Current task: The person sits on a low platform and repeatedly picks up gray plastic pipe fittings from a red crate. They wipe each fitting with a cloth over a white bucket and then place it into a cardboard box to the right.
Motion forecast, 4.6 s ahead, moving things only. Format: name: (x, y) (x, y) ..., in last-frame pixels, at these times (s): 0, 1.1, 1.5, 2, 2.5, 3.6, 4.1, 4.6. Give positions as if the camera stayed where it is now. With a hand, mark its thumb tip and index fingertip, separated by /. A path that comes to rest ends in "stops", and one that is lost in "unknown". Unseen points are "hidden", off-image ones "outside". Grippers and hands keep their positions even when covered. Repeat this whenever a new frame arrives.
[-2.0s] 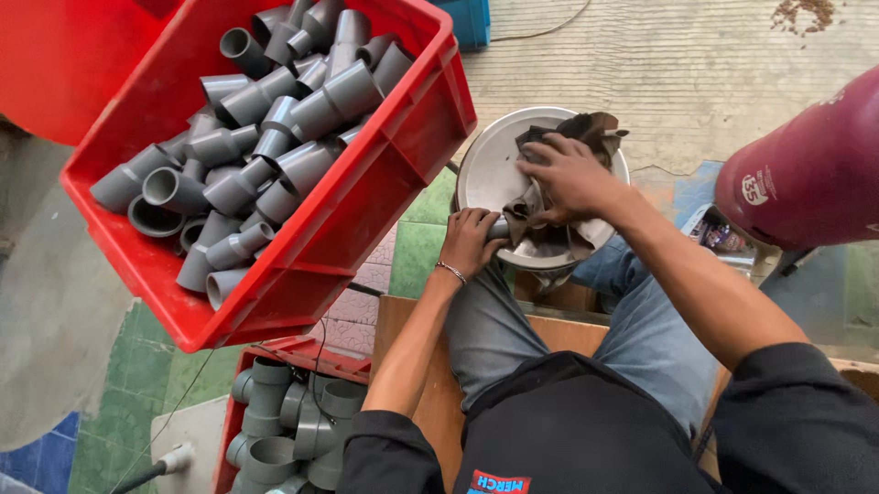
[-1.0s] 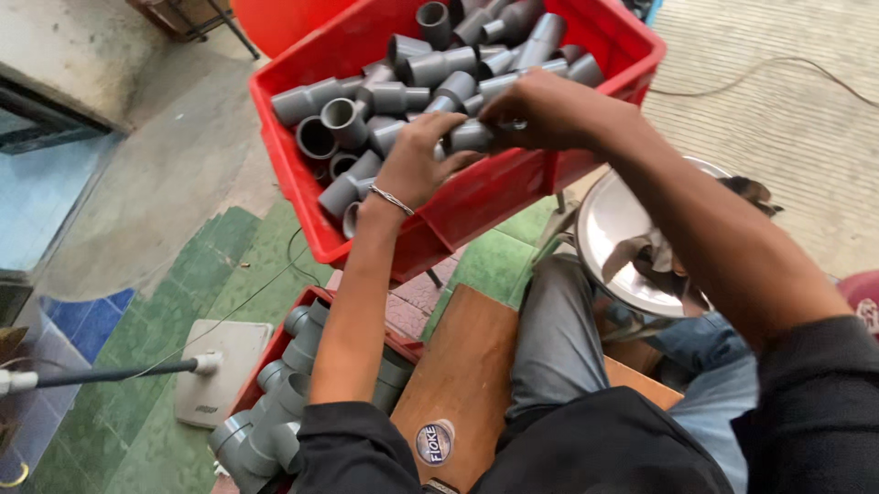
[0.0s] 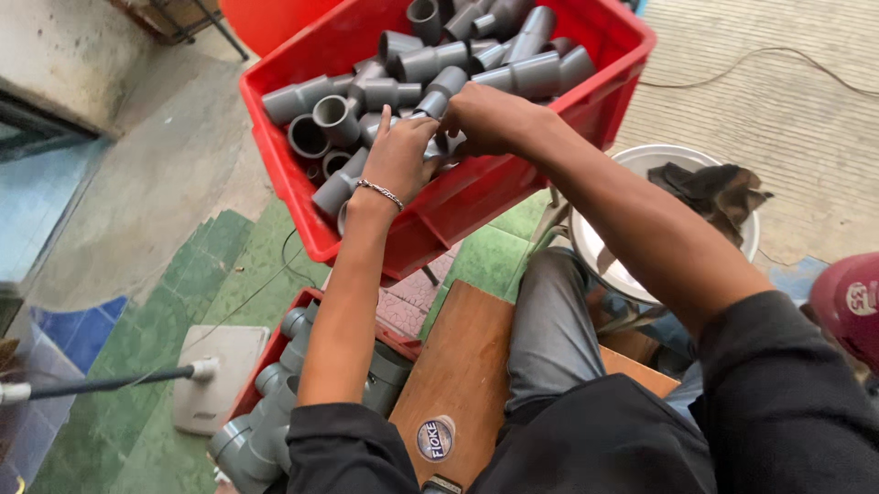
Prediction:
small gray pipe fitting: (437, 145) hidden hidden hidden hidden (414, 162) stops
small gray pipe fitting: hidden outside outside outside outside (618, 224) stops
brown cloth rag: (714, 199) (714, 199) (714, 199) (714, 199) (714, 199) (760, 206) (710, 227) (707, 231)
left hand: (443, 160)/(443, 129) outside outside outside outside (616, 237)/(601, 214) (616, 243)/(604, 226) (624, 242)/(611, 223)
right hand: (461, 155)/(444, 141) outside outside outside outside (761, 185)/(769, 186) (646, 217)/(638, 201) (647, 227)/(649, 209)

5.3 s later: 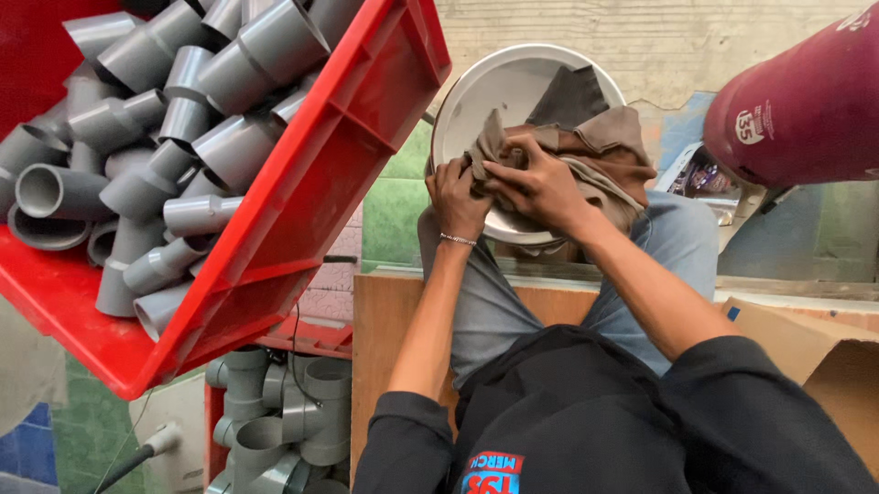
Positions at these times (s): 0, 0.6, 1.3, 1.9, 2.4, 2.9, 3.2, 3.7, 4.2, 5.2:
small gray pipe fitting: (479, 184) (484, 181) (485, 179) (488, 175) (487, 174) (499, 167) (493, 172) (500, 167) (493, 174) (504, 161)
brown cloth rag: (570, 158) (581, 149) (579, 148) (584, 142) (581, 149) (591, 137) (583, 146) (588, 143) (586, 146) (595, 133)
left hand: (498, 177)/(482, 177) (506, 185)/(484, 170) (505, 179)/(482, 171) (503, 183)/(485, 168) (504, 182)/(485, 169) (510, 179)/(487, 166) (507, 177)/(488, 168) (511, 181)/(492, 162) (510, 181)/(488, 174) (513, 181)/(495, 158)
right hand: (491, 179)/(488, 167) (508, 164)/(494, 168) (494, 171)/(496, 172) (501, 163)/(504, 158) (503, 162)/(489, 161) (524, 144)/(517, 130) (517, 157)/(497, 150) (530, 156)/(507, 146) (519, 169)/(495, 167) (540, 152)/(509, 136)

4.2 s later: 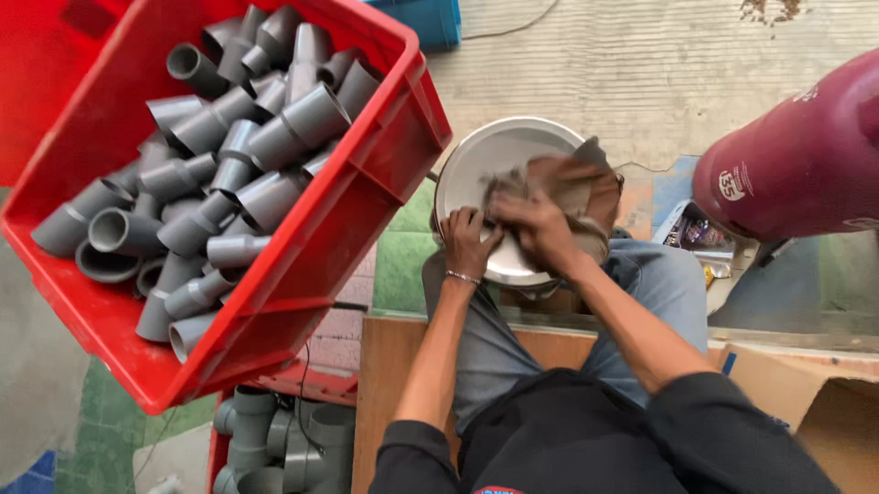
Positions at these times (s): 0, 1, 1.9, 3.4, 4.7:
brown cloth rag: (566, 195) (575, 184) (569, 198) (580, 183) (574, 199)
right hand: (509, 214)/(487, 212) (528, 201)/(499, 187) (521, 230)/(491, 226) (536, 204)/(505, 190) (525, 221)/(495, 214)

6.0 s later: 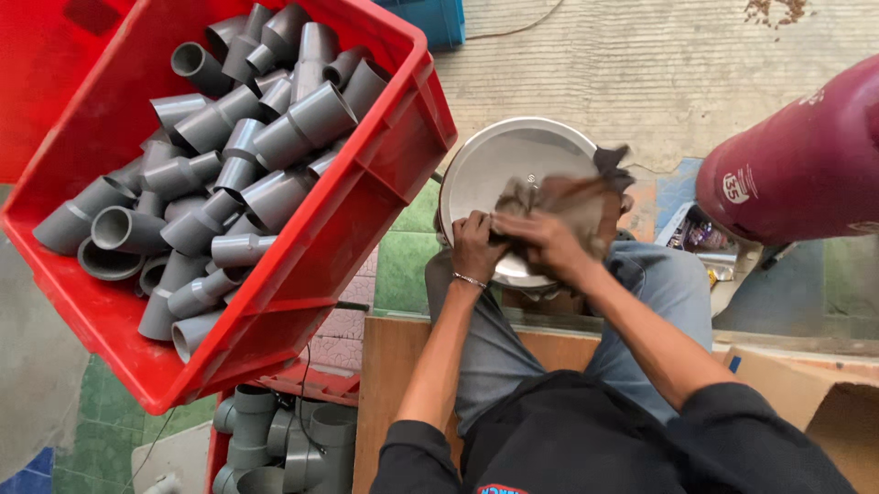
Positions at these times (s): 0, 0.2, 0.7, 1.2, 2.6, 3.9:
brown cloth rag: (570, 209) (581, 194) (576, 206) (581, 195) (581, 205) (584, 207)
right hand: (523, 238)/(496, 223) (528, 204)/(500, 196) (522, 224)/(495, 220) (538, 207)/(515, 195) (531, 214)/(508, 201) (533, 219)/(508, 205)

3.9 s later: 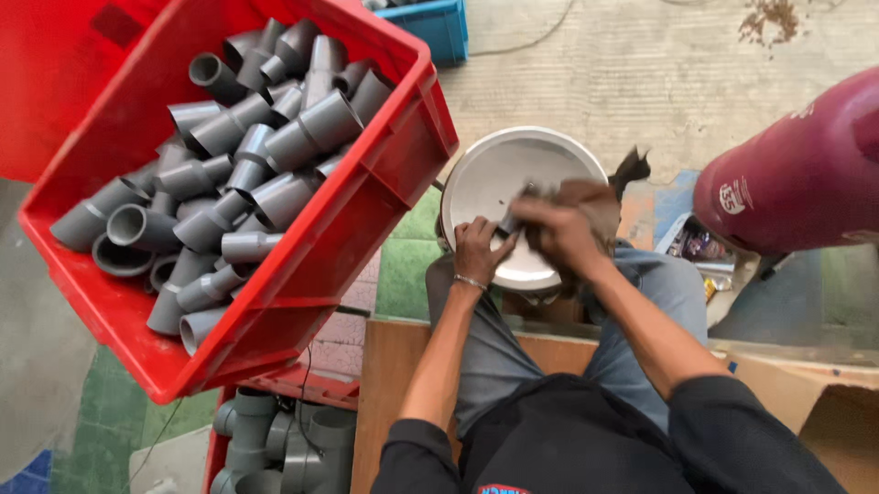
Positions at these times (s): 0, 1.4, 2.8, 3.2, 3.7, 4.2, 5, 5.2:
small gray pipe fitting: (508, 225) (509, 225) (513, 223) (507, 226) (515, 219) (498, 188) (464, 192) (445, 174)
brown cloth rag: (584, 210) (584, 215) (584, 207) (585, 207) (586, 203) (572, 230) (540, 240) (540, 240)
left hand: (518, 237)/(499, 231) (521, 239)/(501, 231) (523, 236)/(505, 216) (522, 238)/(500, 232) (524, 238)/(505, 218) (502, 199)/(494, 195) (468, 202)/(455, 188) (451, 198)/(431, 168)
right hand: (535, 222)/(510, 209) (529, 226)/(509, 211) (535, 213)/(516, 204) (532, 214)/(514, 203) (543, 190)/(532, 179) (509, 177)/(506, 171) (474, 191)/(476, 168) (466, 175)/(452, 150)

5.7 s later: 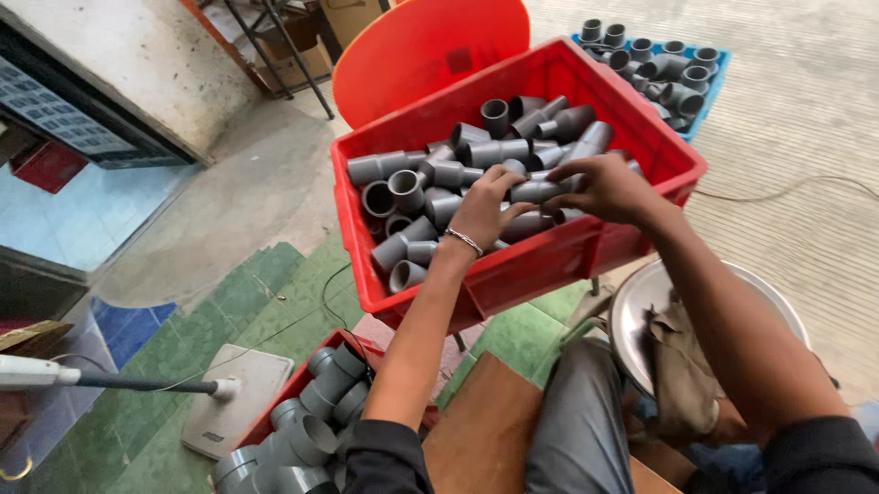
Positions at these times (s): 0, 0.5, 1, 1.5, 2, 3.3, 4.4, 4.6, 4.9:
small gray pipe fitting: (541, 189) (501, 194) hidden hidden hidden hidden (491, 179) stops
small gray pipe fitting: hidden hidden hidden hidden hidden outside (637, 305) (638, 308) (655, 315)
brown cloth rag: (684, 370) (684, 370) (684, 370) (684, 370) (684, 370) (684, 370) (709, 370) (753, 382) (818, 423)
left hand: (535, 208)/(527, 181) (490, 207)/(491, 188) (565, 206)/(572, 191) outside outside outside (653, 324)/(620, 309) (657, 322)/(623, 311) (670, 326)/(639, 317)
right hand: (554, 209)/(552, 180) (515, 205)/(514, 193) (580, 207)/(574, 190) outside outside unknown

